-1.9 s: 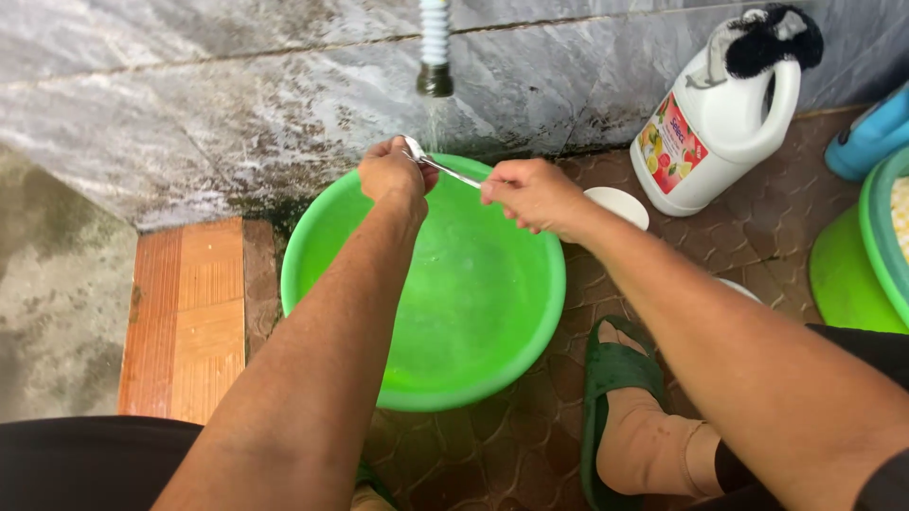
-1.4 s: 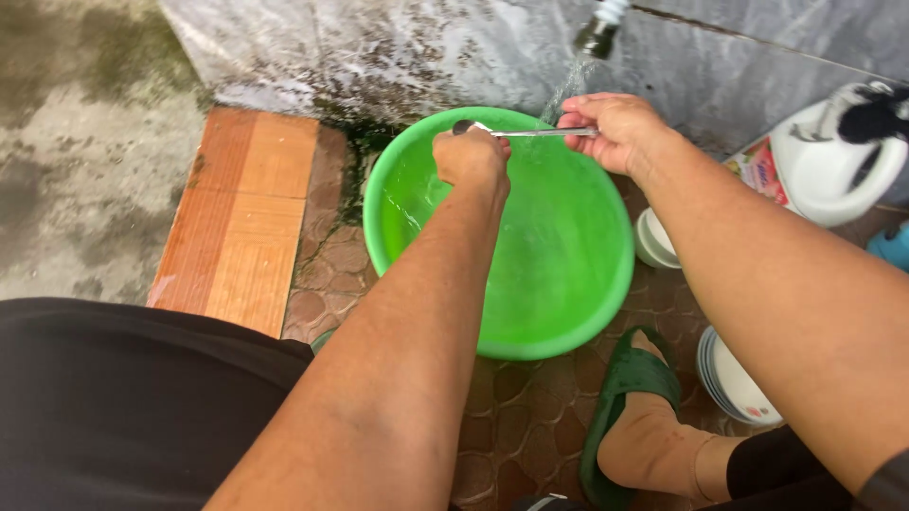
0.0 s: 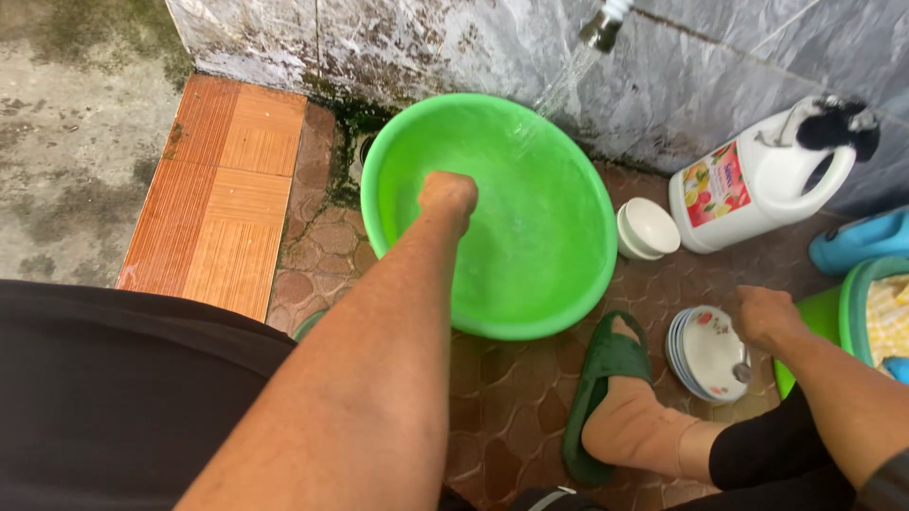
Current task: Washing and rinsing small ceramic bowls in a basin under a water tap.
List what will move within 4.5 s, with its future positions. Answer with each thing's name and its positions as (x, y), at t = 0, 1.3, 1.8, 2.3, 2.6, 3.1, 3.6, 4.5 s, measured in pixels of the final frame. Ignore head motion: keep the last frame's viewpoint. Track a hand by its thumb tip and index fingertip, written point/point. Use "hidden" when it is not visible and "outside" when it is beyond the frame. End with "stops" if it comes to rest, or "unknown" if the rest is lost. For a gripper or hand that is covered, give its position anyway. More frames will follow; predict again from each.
metal spoon with green handle: (744, 348) hidden hidden hidden hidden (704, 296) stops
small white ceramic bowl: (650, 227) (674, 220) (637, 118) (592, 85) (591, 73) (560, 86) (593, 73) (596, 74)
left hand: (461, 190)/(454, 189) (551, 148)/(537, 148) (555, 73)/(534, 112) (545, 62)/(552, 84) (548, 65)/(548, 78) (536, 63)/(550, 76) (564, 51)/(581, 63) (562, 59)/(577, 71)
right hand: (739, 311)/(739, 299) (635, 234)/(641, 231) (608, 131)/(604, 122) (548, 148)/(544, 94) (553, 142)/(547, 99) (554, 146)/(542, 118) (554, 135)/(552, 80) (556, 142)/(556, 92)

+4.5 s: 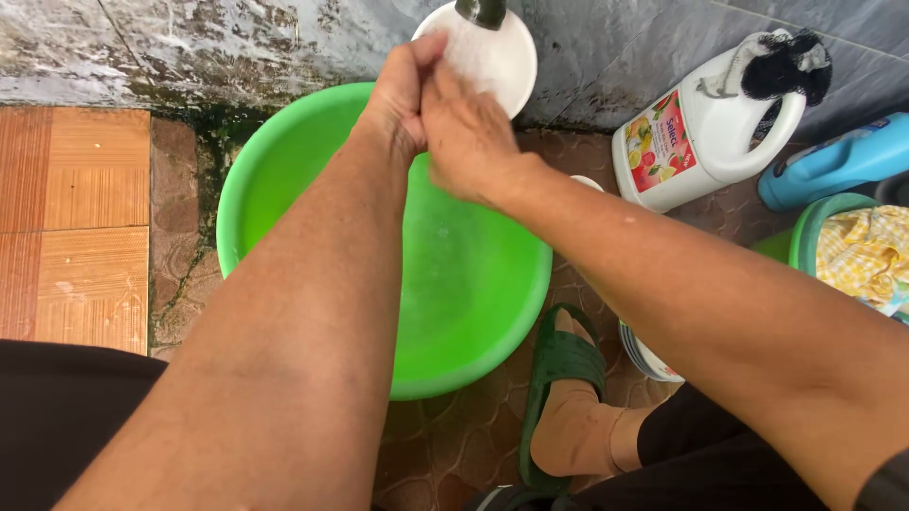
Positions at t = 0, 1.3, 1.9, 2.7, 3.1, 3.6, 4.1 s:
small white ceramic bowl: (479, 62) (471, 76) (462, 101) (466, 102) (455, 112) (442, 91) (427, 85)
left hand: (441, 35)/(469, 44) (446, 38)/(474, 46) (433, 66)/(447, 83) (439, 71)/(459, 85) (428, 52)/(458, 92) (414, 31)/(436, 38) (385, 91)/(346, 67)
right hand: (446, 153)/(434, 87) (429, 164)/(428, 96) (413, 202)/(426, 133) (432, 118)/(441, 91) (421, 122)/(434, 99) (456, 122)/(438, 115) (457, 122)/(454, 94)

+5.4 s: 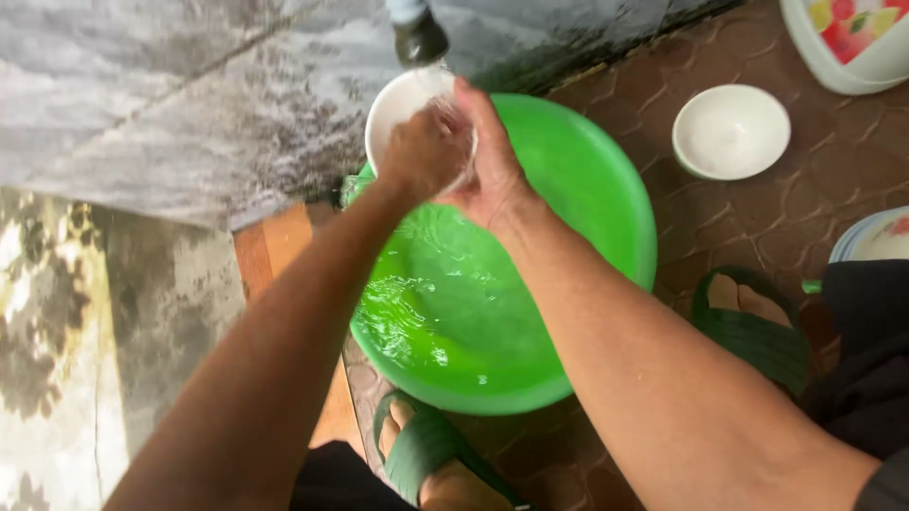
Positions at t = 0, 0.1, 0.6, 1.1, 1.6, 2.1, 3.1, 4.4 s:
small white ceramic bowl: (418, 128) (407, 136) (426, 126) (412, 129) (441, 120) (431, 152) (439, 144) (481, 109)
left hand: (458, 135)/(444, 118) (435, 113)/(430, 118) (468, 120)/(449, 114) (450, 117)/(436, 115) (475, 173)/(462, 157) (381, 108)/(405, 111) (449, 73)/(472, 90) (508, 67)/(464, 24)
right hand: (459, 77)/(417, 97) (442, 94)/(404, 108) (463, 76)/(418, 98) (455, 82)/(413, 105) (493, 78)/(444, 99) (484, 97)/(440, 115) (481, 76)/(449, 97) (538, 46)/(492, 63)

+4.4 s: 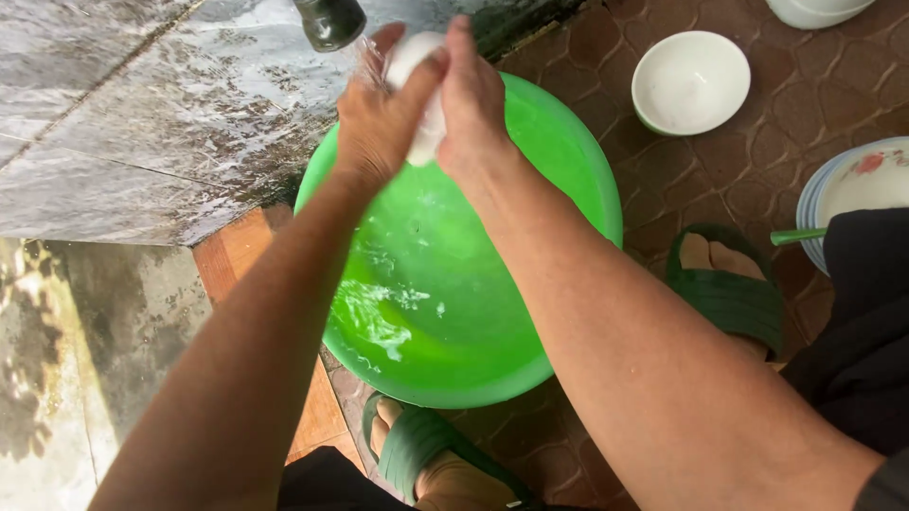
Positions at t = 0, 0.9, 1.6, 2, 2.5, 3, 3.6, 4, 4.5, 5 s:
small white ceramic bowl: (420, 97) (403, 121) (392, 117) (400, 115) (410, 122) (406, 121) (404, 94) (419, 108) (403, 66) (405, 104)
left hand: (440, 49)/(386, 3) (369, 63)/(377, 62) (371, 68)/(380, 55) (328, 62)/(341, 55) (399, 29)/(407, 42) (420, 51)/(418, 57) (364, 44)/(403, 42) (396, 21)/(411, 41) (428, 41)/(350, 31) (381, 41)/(392, 27)
right hand: (474, 21)/(428, 44) (440, 46)/(404, 71) (444, 40)/(395, 56) (439, 33)/(387, 53) (433, 30)/(392, 50) (449, 39)/(410, 60) (455, 22)/(410, 33) (423, 13)/(396, 51) (448, 1)/(415, 21) (435, 24)/(388, 41)

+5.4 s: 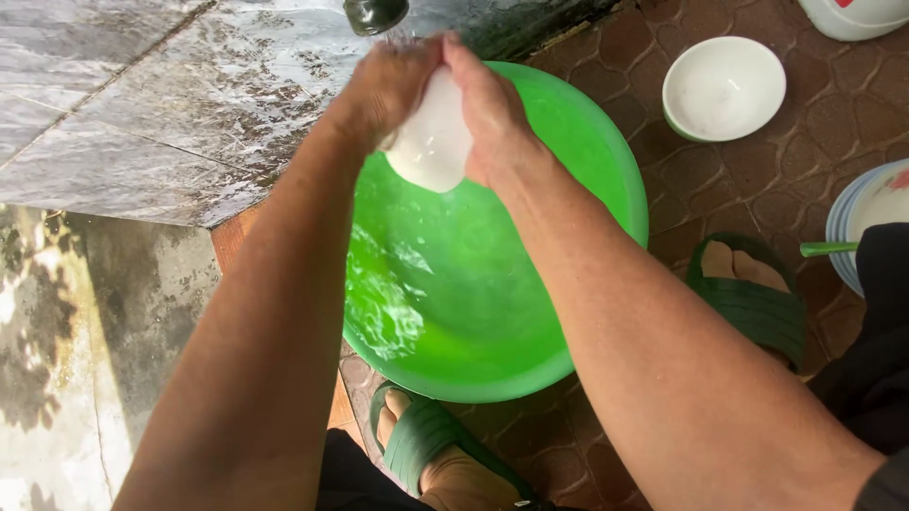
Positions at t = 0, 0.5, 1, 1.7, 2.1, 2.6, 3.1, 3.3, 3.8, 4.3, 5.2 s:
small white ceramic bowl: (430, 128) (428, 137) (438, 90) (427, 87) (433, 126) (442, 122) (433, 125) (442, 129) (423, 132) (447, 100) (452, 109)
left hand: (440, 27)/(442, 59) (426, 44)/(430, 70) (416, 63)/(394, 60) (433, 63)/(397, 74) (439, 37)/(430, 54) (405, 57)/(401, 72) (445, 35)/(443, 56) (423, 33)/(413, 62) (430, 36)/(420, 51) outside/(454, 19) (476, 9)/(476, 42)
right hand: (452, 31)/(413, 53) (454, 46)/(417, 70) (484, 15)/(442, 36) (461, 34)/(426, 61) (467, 37)/(427, 54) (461, 40)/(417, 65) (462, 33)/(413, 48) (456, 44)/(416, 70) (451, 41)/(403, 59) (503, 29)/(454, 38) (512, 52)/(461, 50)

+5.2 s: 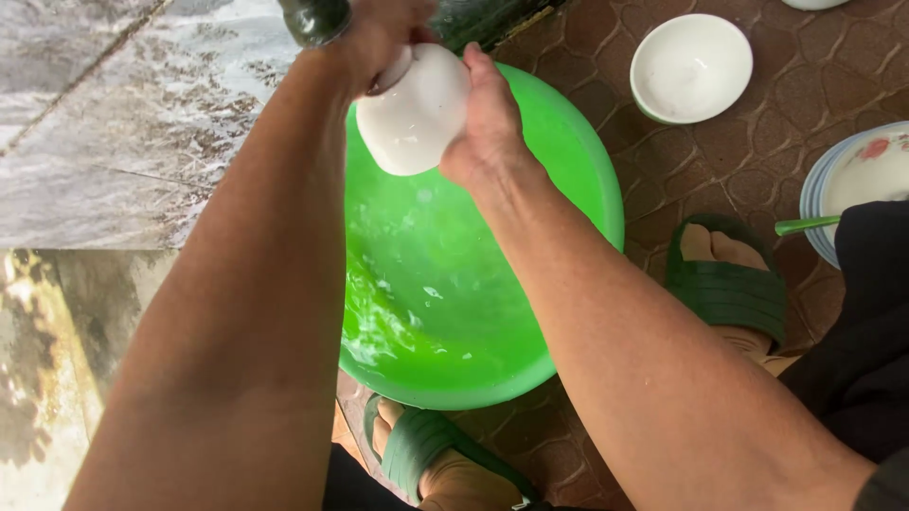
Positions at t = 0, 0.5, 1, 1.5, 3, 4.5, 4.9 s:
small white ceramic bowl: (413, 109) (417, 104) (402, 111) (389, 105) (414, 116) (416, 132) (393, 122)
left hand: (431, 2)/(435, 36) (438, 45)/(410, 26) (489, 41)/(463, 23) (522, 50)/(469, 43) (458, 59)/(394, 39) (378, 79)/(383, 64) (333, 42)/(355, 61)
right hand: (471, 47)/(418, 47) (463, 45)/(407, 56) (486, 37)/(431, 32) (468, 33)/(402, 28) (446, 55)/(393, 73) (451, 58)/(406, 75) (426, 36)/(373, 56)

